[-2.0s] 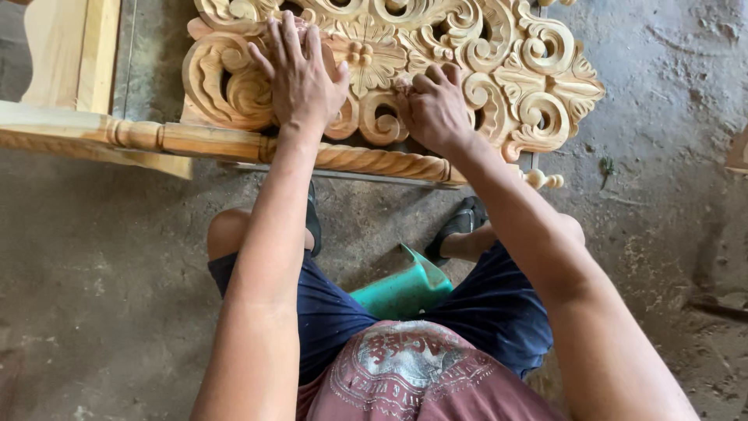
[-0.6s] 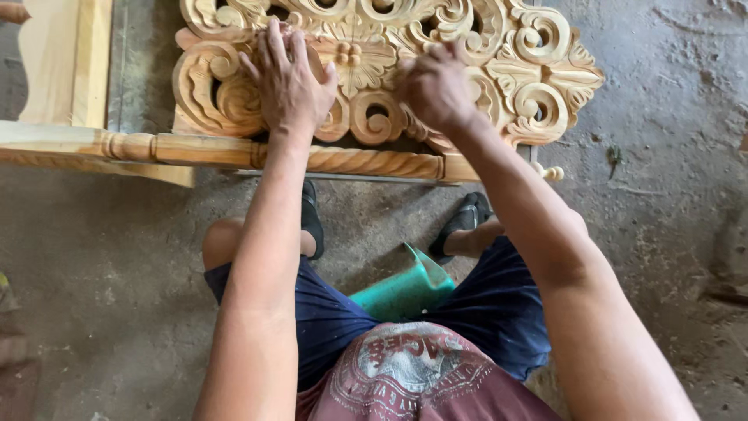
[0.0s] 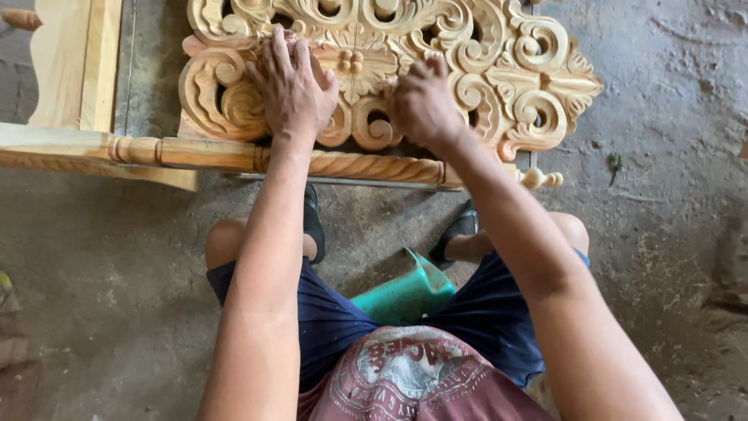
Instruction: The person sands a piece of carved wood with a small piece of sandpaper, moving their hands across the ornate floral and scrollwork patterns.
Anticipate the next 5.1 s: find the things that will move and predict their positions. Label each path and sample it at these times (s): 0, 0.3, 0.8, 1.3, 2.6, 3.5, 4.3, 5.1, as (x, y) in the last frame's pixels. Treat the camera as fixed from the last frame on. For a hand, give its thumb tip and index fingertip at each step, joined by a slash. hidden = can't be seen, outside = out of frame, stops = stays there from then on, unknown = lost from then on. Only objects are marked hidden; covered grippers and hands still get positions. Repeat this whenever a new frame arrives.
small folded piece of sandpaper: (392, 87) (394, 76) (367, 98) (453, 137) (432, 170) (451, 149) (423, 119) (392, 110)
left hand: (325, 70)/(296, 35) (326, 69)/(295, 36) (325, 71)/(297, 38) (327, 60)/(299, 19) (424, 177)/(423, 172) (450, 186)/(467, 155) (423, 125)/(431, 107) (397, 118)/(391, 122)
right hand: (391, 82)/(406, 103) (399, 72)/(410, 96) (370, 98)/(385, 115) (460, 145)/(462, 148) (452, 190)/(464, 159) (453, 163)/(456, 161) (442, 143)/(462, 107) (448, 140)/(467, 106)

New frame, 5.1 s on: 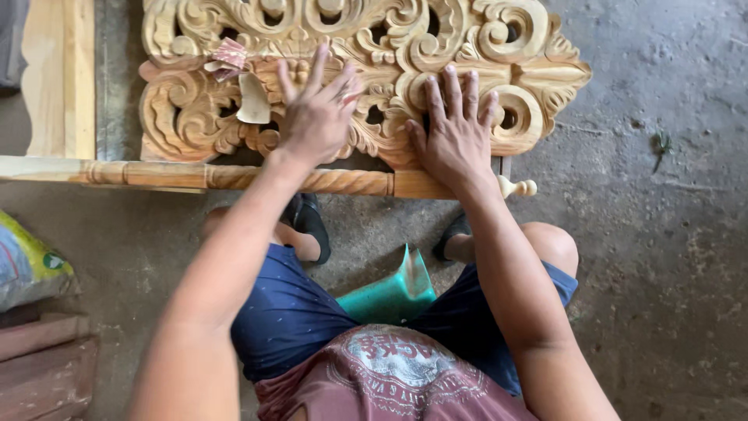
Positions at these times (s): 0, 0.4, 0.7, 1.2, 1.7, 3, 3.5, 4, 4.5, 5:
small folded piece of sandpaper: (348, 97) (336, 100) (339, 89) (358, 80) (359, 77) (369, 77) (358, 84) (374, 69) (353, 84) (352, 62)
left hand: (353, 105)/(352, 110) (353, 91)/(357, 80) (347, 100)/(349, 85) (366, 89)/(368, 65) (363, 83)/(363, 71) (371, 88)/(370, 83) (369, 91)/(374, 80) (368, 81)/(371, 87) (360, 91)/(356, 98) (357, 79)/(359, 81)
right hand: (410, 125)/(434, 81) (416, 122)/(440, 76) (413, 122)/(439, 75) (417, 123)/(442, 77) (417, 120)/(442, 74) (421, 114)/(446, 68) (419, 112)/(446, 66) stops

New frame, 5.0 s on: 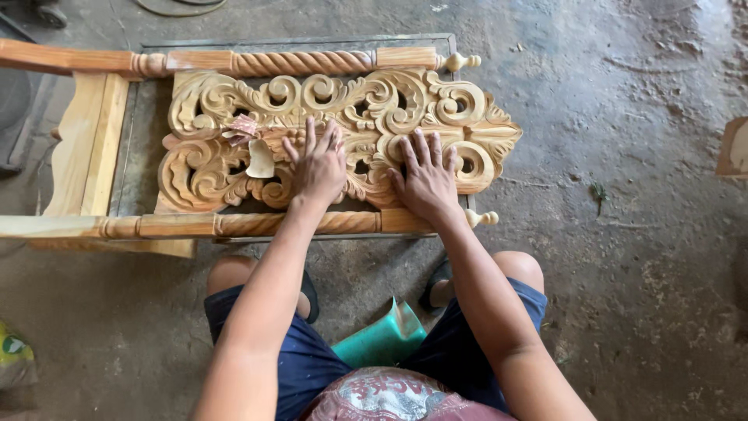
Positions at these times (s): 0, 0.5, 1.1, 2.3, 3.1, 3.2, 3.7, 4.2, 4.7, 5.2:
small folded piece of sandpaper: (335, 143) (346, 148) (335, 155) (336, 162) (339, 160) (340, 160) (346, 153) (353, 145) (358, 146) (353, 145)
left hand: (340, 154)/(341, 157) (353, 156)/(353, 152) (337, 158)/(340, 151) (343, 163)/(341, 150) (345, 161)/(344, 147) (346, 160)/(345, 146) (352, 155)/(350, 140) (359, 155)/(359, 142) (360, 152)/(364, 139) (357, 149)/(359, 136)
right hand: (389, 171)/(405, 138) (390, 172)/(407, 138) (391, 168)/(407, 136) (392, 168)/(408, 135) (394, 167)/(411, 134) (396, 164)/(412, 131) (400, 162)/(417, 128) (400, 158)/(418, 124) stops

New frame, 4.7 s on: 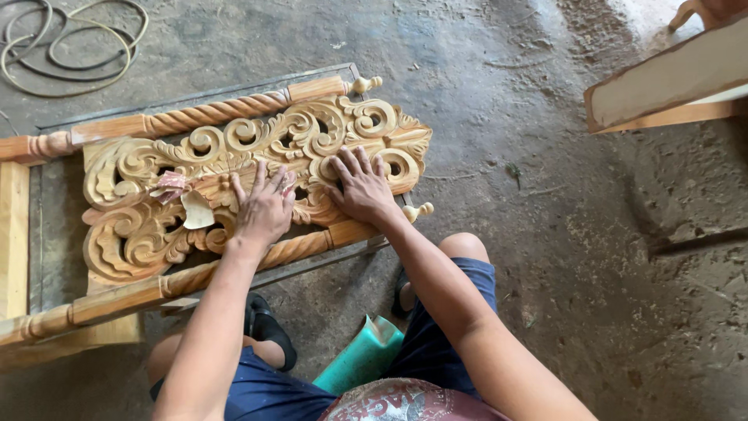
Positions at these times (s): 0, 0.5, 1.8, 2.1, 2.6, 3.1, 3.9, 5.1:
small folded piece of sandpaper: (286, 187) (281, 188) (283, 193) (283, 192) (284, 195) (284, 196) (282, 200) (313, 291)
left hand: (289, 192)/(291, 181) (286, 190)/(285, 180) (290, 190)/(281, 172) (289, 190)/(280, 172) (291, 192)/(281, 174) (287, 191)/(279, 171) (285, 200)/(274, 180) (317, 310)/(311, 296)
right hand: (326, 189)/(334, 157) (328, 186)/(337, 154) (326, 184)/(335, 152) (326, 184)/(335, 151) (326, 185)/(336, 154) (326, 185)/(336, 154) (326, 192)/(334, 161) (320, 309)/(318, 299)

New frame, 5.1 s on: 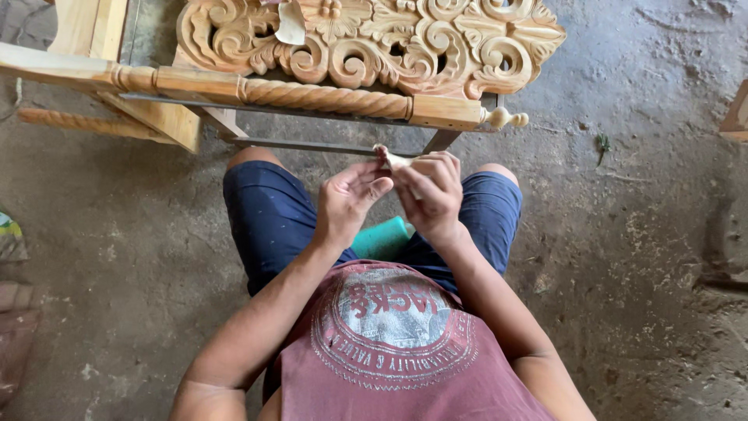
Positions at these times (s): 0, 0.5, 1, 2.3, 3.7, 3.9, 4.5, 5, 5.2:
small folded piece of sandpaper: (392, 160) (398, 176) (407, 184) (456, 67) (451, 24) (455, 53) (426, 74) (406, 87) (417, 77)
left hand: (386, 180)/(383, 165) (379, 173)/(387, 171) (397, 178)/(399, 171) (338, 19)/outside (336, 44)/(301, 2) (337, 45)/(304, 6) (338, 42)/outside stops
right hand: (393, 179)/(399, 168) (396, 179)/(412, 147) (412, 172)/(409, 164) (451, 67)/(467, 59) (440, 18)/(449, 21) (455, 45)/(456, 34) (426, 57)/(435, 89) (404, 69)/(417, 75) (424, 63)/(429, 80)

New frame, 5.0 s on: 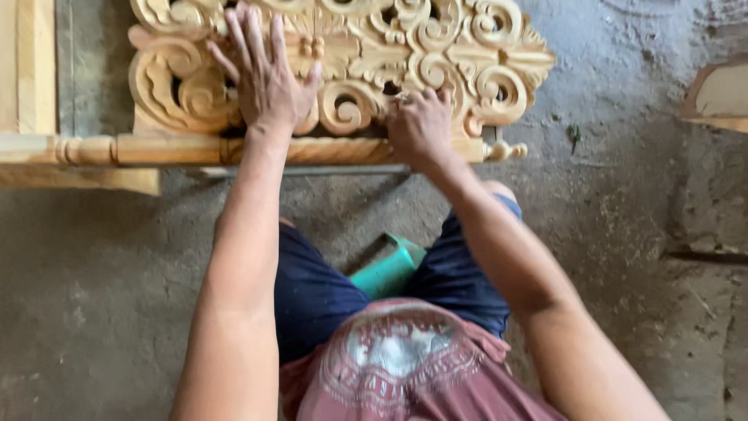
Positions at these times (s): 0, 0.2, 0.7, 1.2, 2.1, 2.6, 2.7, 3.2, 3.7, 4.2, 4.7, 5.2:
small folded piece of sandpaper: (397, 103) (407, 89) (365, 106) (352, 98) (423, 112) (427, 75) (399, 96) (439, 91) outside (432, 28) (424, 55) outside
left hand: (316, 55)/(267, 3) (317, 53)/(267, 3) (317, 53)/(269, 7) (320, 56)/(276, 10) (325, 56)/(279, 8) (325, 58)/(278, 11) (325, 58)/(280, 11) (328, 61)/(281, 12) (329, 64)/(284, 18) (329, 66)/(285, 14) (329, 64)/(283, 19) (325, 67)/(282, 26)
right hand: (397, 86)/(408, 88) (415, 76)/(419, 91) (358, 114)/(360, 105) (348, 116)/(352, 109) (432, 111)/(419, 101) (416, 95)/(415, 87) (408, 110)/(406, 102) (448, 84)/(426, 76) (425, 34)/(411, 26) (434, 28)/(434, 17) (430, 60)/(428, 63) (417, 37)/(406, 34)

